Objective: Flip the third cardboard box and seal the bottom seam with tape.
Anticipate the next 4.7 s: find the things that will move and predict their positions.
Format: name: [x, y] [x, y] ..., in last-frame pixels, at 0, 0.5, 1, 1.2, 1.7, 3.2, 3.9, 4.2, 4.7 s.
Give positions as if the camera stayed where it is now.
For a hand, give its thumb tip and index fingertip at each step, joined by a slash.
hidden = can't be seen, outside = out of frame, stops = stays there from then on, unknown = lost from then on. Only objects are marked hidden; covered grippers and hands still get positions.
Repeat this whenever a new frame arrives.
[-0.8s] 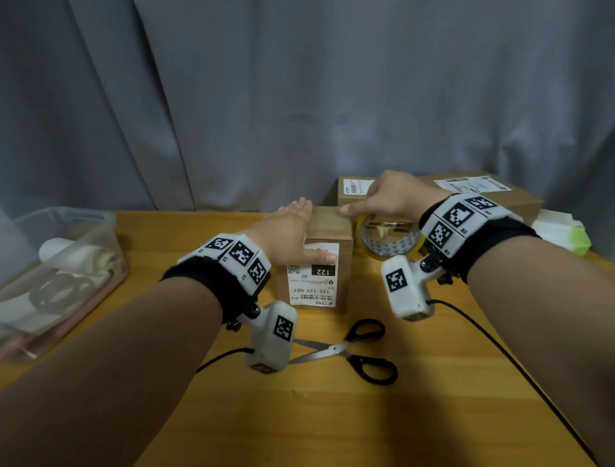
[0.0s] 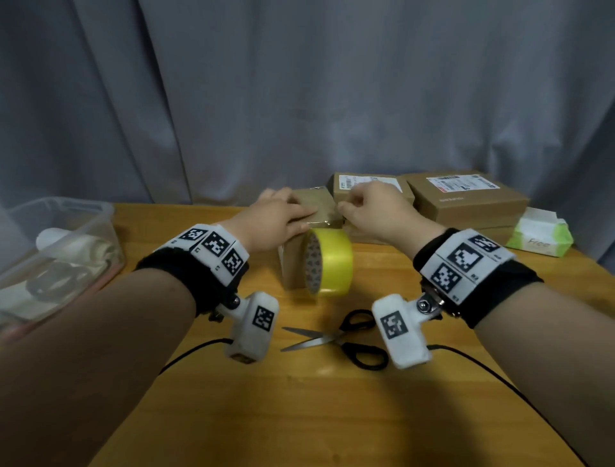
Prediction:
small cardboard box with 122 label: [307, 236] [310, 234] [318, 241] [319, 243] [318, 244] [328, 266] stops
roll of yellowish packing tape: [328, 261] [296, 251] [273, 252] [269, 265] [265, 257] [278, 285] [271, 282] stops
black-handled scissors: [339, 339] [339, 339] [339, 339] [339, 339] [339, 339] [345, 335] [386, 299] [359, 286] [342, 279]
left hand: [309, 223]/[317, 206] [305, 207]/[295, 224] [289, 206]/[279, 226] [290, 223]/[274, 241] [285, 219]/[281, 230] [304, 238]/[291, 251] [295, 236]/[285, 243] stops
right hand: [339, 202]/[347, 213] [307, 210]/[311, 207] [310, 205]/[325, 219] [315, 203]/[326, 216] [303, 207]/[335, 209] [356, 357]/[338, 314] [379, 332]/[376, 311] [354, 285]/[346, 300] [333, 270]/[325, 286]

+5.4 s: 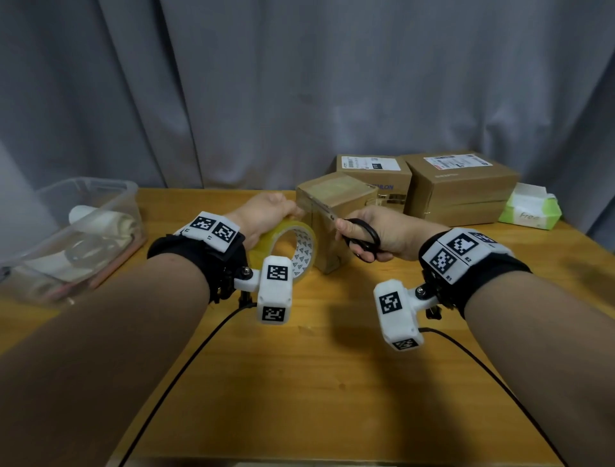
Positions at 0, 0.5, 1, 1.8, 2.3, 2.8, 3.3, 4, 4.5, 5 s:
small cardboard box with 122 label: [335, 220] [335, 220] [335, 220] [335, 220] [335, 220] [327, 224] [311, 219] [305, 203] [298, 206] [292, 204]
roll of yellowish packing tape: [284, 250] [262, 272] [264, 281] [260, 262] [260, 255] [220, 276] stops
black-handled scissors: [348, 229] [344, 276] [341, 281] stops
left hand: [303, 210]/[295, 211] [291, 223]/[287, 236] [296, 229]/[292, 233] [298, 217]/[288, 219] [289, 231]/[278, 225] [260, 279]/[264, 244] [308, 190]/[309, 179] [300, 202]/[308, 191] [274, 196]/[290, 193] [283, 193]/[280, 195]
right hand: [331, 221]/[337, 240] [346, 288]/[351, 281] [297, 226]/[304, 233] [312, 219]/[308, 211] [299, 232]/[308, 239] [306, 201]/[328, 178] [314, 213]/[312, 181] [321, 212]/[315, 186] [283, 221]/[317, 196] [319, 170]/[316, 186]

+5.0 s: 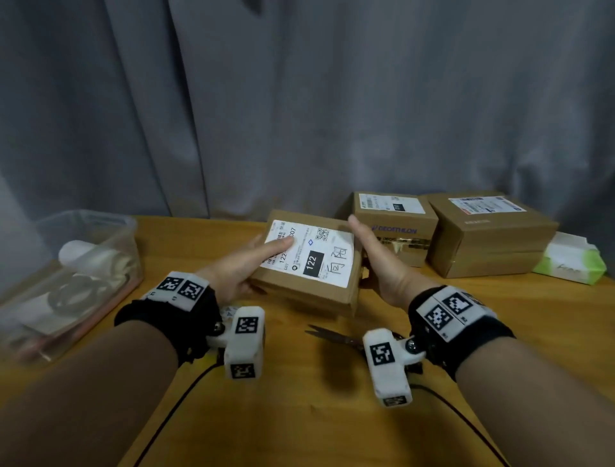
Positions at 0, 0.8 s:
small cardboard box with 122 label: [309, 262] [303, 235]
left hand: [297, 243]/[294, 241] [288, 209]/[271, 225]
right hand: [341, 220]/[334, 233] [325, 239]/[327, 227]

